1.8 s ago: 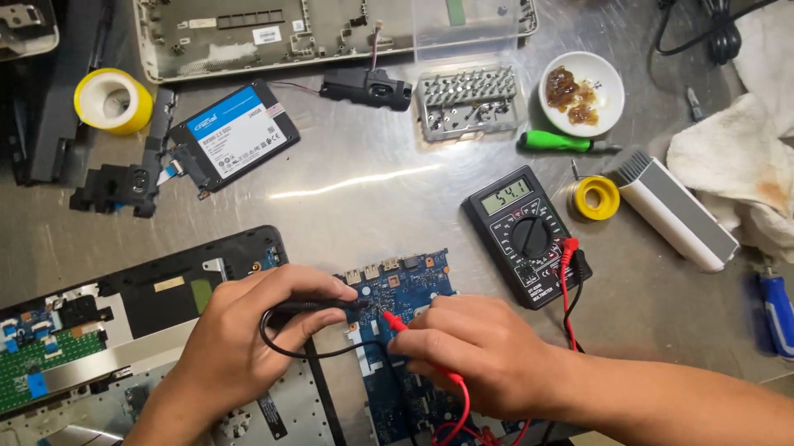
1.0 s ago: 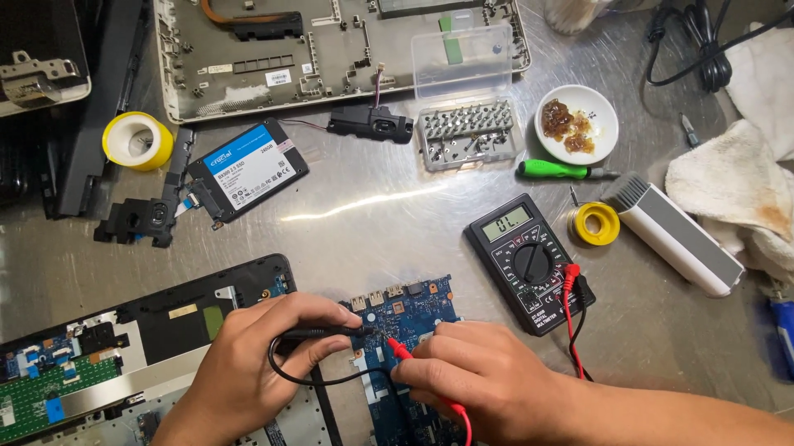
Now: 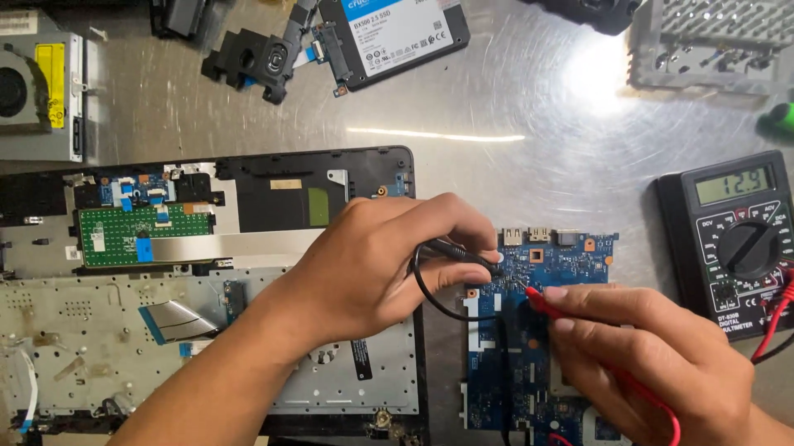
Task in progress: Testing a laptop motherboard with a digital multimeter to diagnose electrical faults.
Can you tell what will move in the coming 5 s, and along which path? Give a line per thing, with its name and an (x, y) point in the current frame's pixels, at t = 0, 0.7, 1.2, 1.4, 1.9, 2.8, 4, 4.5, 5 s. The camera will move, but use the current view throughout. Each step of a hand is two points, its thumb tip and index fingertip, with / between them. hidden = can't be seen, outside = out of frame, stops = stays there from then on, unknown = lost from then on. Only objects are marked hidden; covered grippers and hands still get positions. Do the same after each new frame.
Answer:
black multimeter probe: (459, 254) (461, 257) (460, 261) (460, 258) (458, 254) (453, 247) (464, 270) (459, 278) (458, 281)
red multimeter probe: (583, 343) (564, 329) (564, 330) (561, 327) (569, 329) (577, 324) (600, 317) (597, 336) (601, 338)
left hand: (489, 274)/(484, 248) (489, 277)/(484, 250) (490, 278)/(488, 257) (488, 280)/(485, 256) (489, 269)/(488, 250) (481, 267)/(481, 239) (499, 287)/(500, 272) (487, 297)/(503, 266) (481, 298)/(495, 273)
right hand: (563, 347)/(555, 328) (546, 343)/(537, 336) (546, 331)/(543, 327) (536, 343)/(540, 323) (539, 327)/(550, 320) (549, 330)/(569, 318) (559, 315)/(585, 315) (566, 325)/(583, 323) (570, 326)/(598, 331)

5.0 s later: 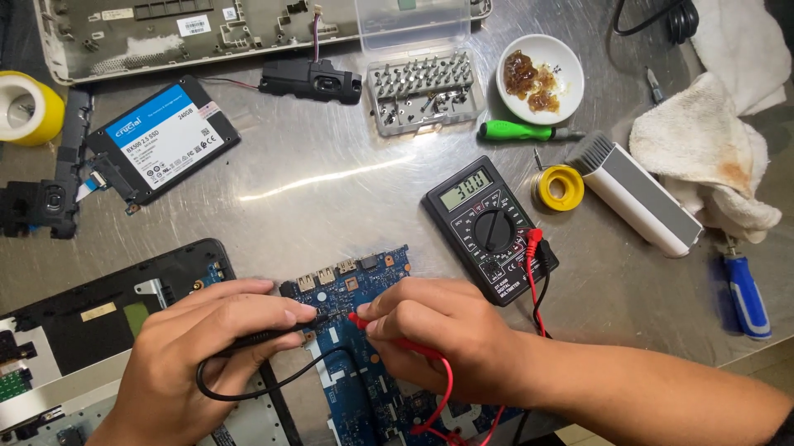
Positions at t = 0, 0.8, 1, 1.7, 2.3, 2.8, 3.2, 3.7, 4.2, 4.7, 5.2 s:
red multimeter probe: (388, 336) (391, 333) (390, 329) (399, 327) (399, 326) (394, 320) (398, 320) (404, 324) stops
right hand: (366, 335)/(382, 332) (367, 331)/(384, 330) (367, 330)/(384, 329) (372, 330)/(385, 325) (374, 332)/(389, 326) (371, 325)/(386, 322) (371, 327)/(388, 323) (377, 331)/(393, 330) (381, 334)/(393, 329) stops

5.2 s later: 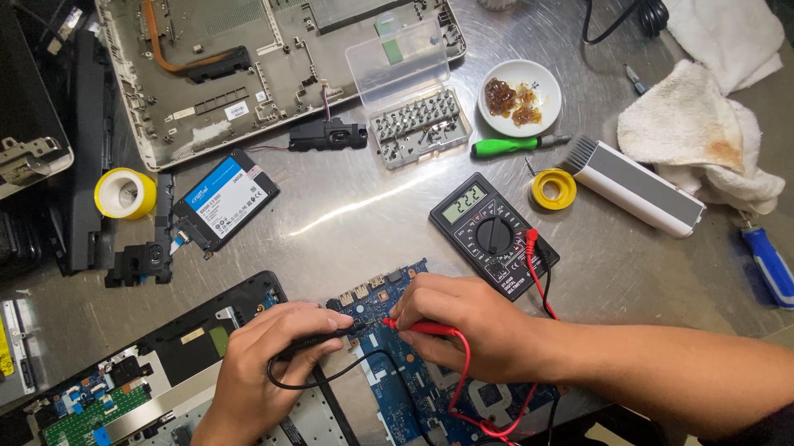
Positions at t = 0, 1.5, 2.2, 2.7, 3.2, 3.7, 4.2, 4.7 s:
black multimeter probe: (318, 338) (318, 337) (316, 338) (318, 337) (316, 337) (301, 350) (302, 366) (305, 362)
red multimeter probe: (419, 326) (421, 327) (419, 329) (420, 329) (419, 333) (421, 354) (429, 327) (428, 318)
left hand: (340, 341)/(339, 324) (343, 341)/(339, 325) (342, 342)/(337, 327) (343, 341)/(339, 328) (342, 342)/(340, 323) (336, 352)/(319, 337) (341, 375)/(313, 363) (333, 357)/(320, 357)
right hand: (401, 336)/(407, 329) (402, 336)/(406, 331) (401, 337)/(401, 330) (402, 337)/(403, 331) (400, 340)/(406, 335) (401, 359)/(401, 352) (410, 328)/(409, 325) (410, 325)/(418, 320)

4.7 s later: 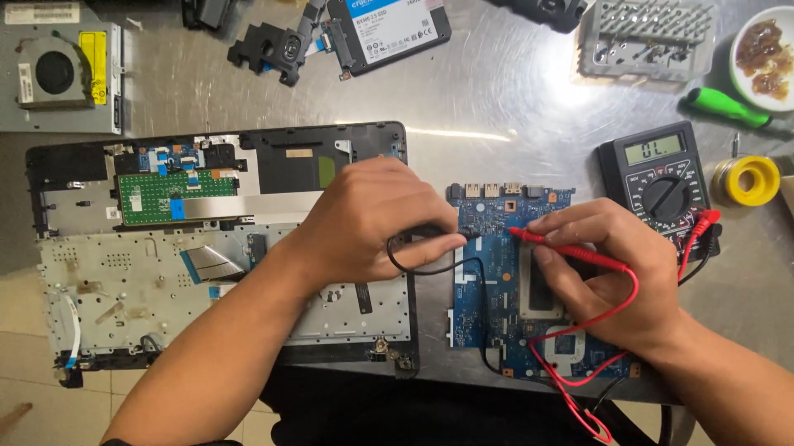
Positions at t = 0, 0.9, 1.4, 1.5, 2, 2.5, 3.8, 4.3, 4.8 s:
black multimeter probe: (434, 232) (429, 225) (415, 230) (414, 231) (419, 231) (419, 232) (426, 237) stops
red multimeter probe: (568, 249) (566, 251) (536, 265) stops
left hand: (464, 240)/(453, 234) (460, 231)/(449, 225) (441, 224)/(434, 226) (443, 225)/(433, 228) (447, 227)/(436, 227) (446, 229)/(438, 228) (455, 231)/(438, 233) stops
right hand: (539, 248)/(557, 245) (532, 249)/(554, 250) (511, 271)/(514, 261) (511, 270)/(514, 262) (509, 273)/(508, 263) (510, 275)/(508, 266) (521, 273)/(509, 263) stops

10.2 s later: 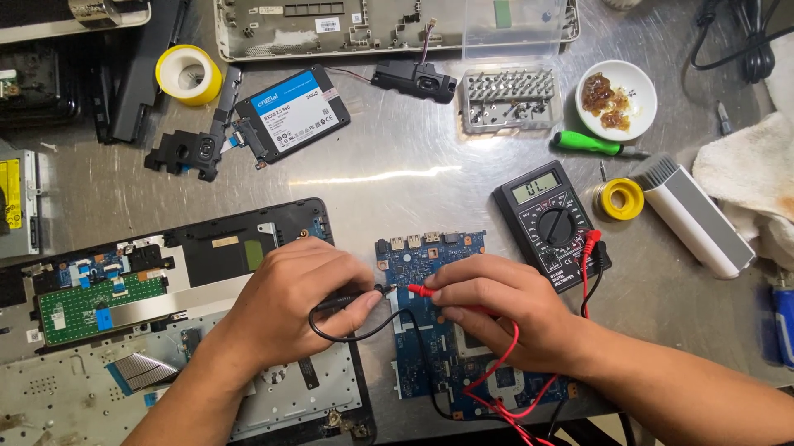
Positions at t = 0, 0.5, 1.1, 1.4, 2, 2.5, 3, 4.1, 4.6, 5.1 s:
black multimeter probe: (352, 297) (353, 297) (344, 298) (346, 294) (345, 276) (343, 282) (340, 297) (354, 298) (357, 299) (372, 312)
red multimeter probe: (457, 302) (471, 240) (451, 252) (454, 248) (486, 303) (451, 265) (473, 280) (456, 279) (462, 280) (471, 306)
blue laptop motherboard: (454, 322) (454, 321) (443, 287) (437, 262) (413, 239) (430, 231) (439, 228) stops
left hand: (378, 293)/(364, 293) (379, 292)/(365, 292) (372, 291)/(365, 289) (373, 287)/(370, 283) (369, 284)/(365, 268) (367, 290)/(365, 269) (364, 287)/(353, 288) (379, 289)/(364, 297) (382, 295)/(362, 302) (402, 316)/(376, 310)
right hand: (446, 311)/(438, 299) (447, 295)/(457, 261) (427, 343)/(441, 276) (426, 376)/(449, 277) (500, 326)/(473, 299) (450, 321)/(445, 291) (479, 289)/(463, 282) (457, 284)/(455, 284) (464, 286)/(472, 291) (480, 325)/(470, 311)

